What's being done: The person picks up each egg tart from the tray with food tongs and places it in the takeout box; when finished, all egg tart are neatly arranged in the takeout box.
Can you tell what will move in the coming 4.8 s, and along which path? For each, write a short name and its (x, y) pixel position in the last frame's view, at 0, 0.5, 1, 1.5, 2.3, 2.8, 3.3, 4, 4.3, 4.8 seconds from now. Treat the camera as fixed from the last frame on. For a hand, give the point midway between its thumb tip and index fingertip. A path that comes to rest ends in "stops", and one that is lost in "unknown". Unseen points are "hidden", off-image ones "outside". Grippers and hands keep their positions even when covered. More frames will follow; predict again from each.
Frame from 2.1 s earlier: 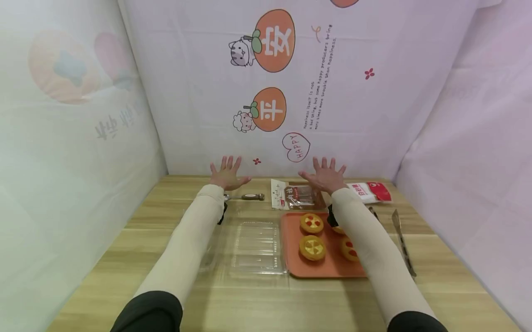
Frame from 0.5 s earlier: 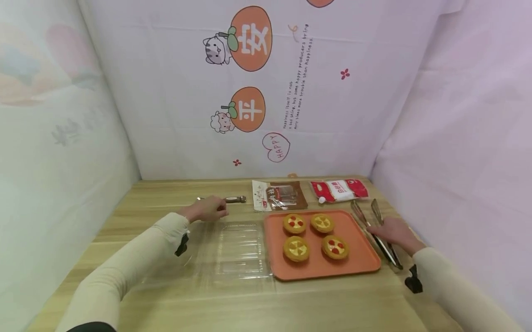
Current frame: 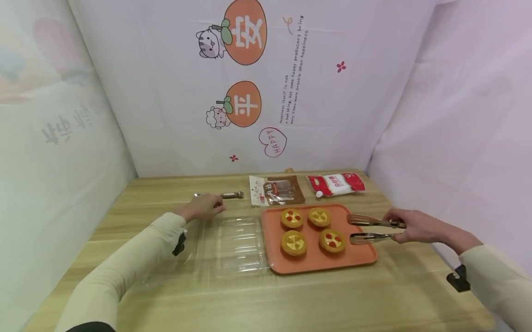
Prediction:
metal food tongs: (378, 230) (363, 238) (355, 232) (284, 224) (249, 241) (248, 242) (263, 228) (354, 214) (349, 219) (344, 216)
egg tart with red fruit: (332, 242) (332, 242) (327, 236) (255, 232) (225, 254) stops
right hand: (391, 230) (375, 238) (366, 233) (296, 223) (260, 237) (261, 237) (275, 224) (364, 218) (358, 222) (355, 220)

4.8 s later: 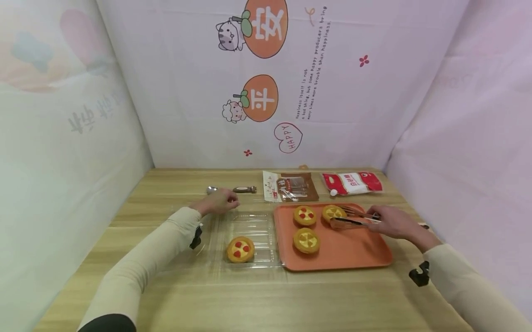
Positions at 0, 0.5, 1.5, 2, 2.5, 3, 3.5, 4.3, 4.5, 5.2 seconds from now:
metal food tongs: (360, 218) (317, 209) (281, 225) (280, 227) (298, 211) (337, 221) (336, 238) (314, 202) (281, 203) (257, 217)
egg tart with yellow fruit: (333, 215) (290, 210) (262, 233) stops
egg tart with yellow fruit: (306, 241) (306, 241) (306, 241) (306, 241) (306, 241) (306, 241) (307, 238) (285, 201) (258, 209) (239, 223)
right hand: (371, 221) (330, 211) (296, 220) (294, 223) (311, 210) (347, 220) (349, 238) (325, 203) (294, 203) (275, 214)

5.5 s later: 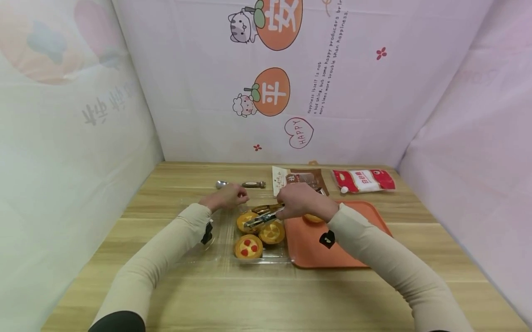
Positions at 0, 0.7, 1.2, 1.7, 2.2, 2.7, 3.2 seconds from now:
metal food tongs: (268, 215) (287, 203) (348, 207) (343, 214) (334, 197) (299, 200) (284, 202)
egg tart with red fruit: (313, 218) (313, 218) (313, 218) (315, 212) (307, 195) (276, 203) (269, 210)
right hand: (288, 211) (301, 203) (360, 212) (353, 216) (347, 202) (309, 199) (297, 205)

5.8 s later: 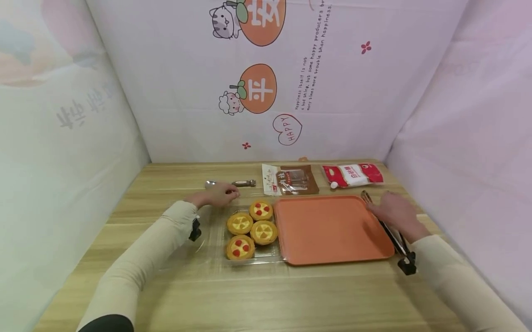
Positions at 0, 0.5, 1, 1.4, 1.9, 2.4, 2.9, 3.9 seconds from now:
clear plastic hinged takeout box: (222, 236) (222, 236) (222, 236) (215, 225) (247, 224) (252, 228) (251, 229) hidden
left hand: (242, 194) (175, 192) (170, 209) (171, 179) (246, 195) (258, 214) (259, 215) unknown
right hand: (376, 208) (311, 220) (292, 231) (291, 230) (291, 230) (291, 217) (281, 196) unknown

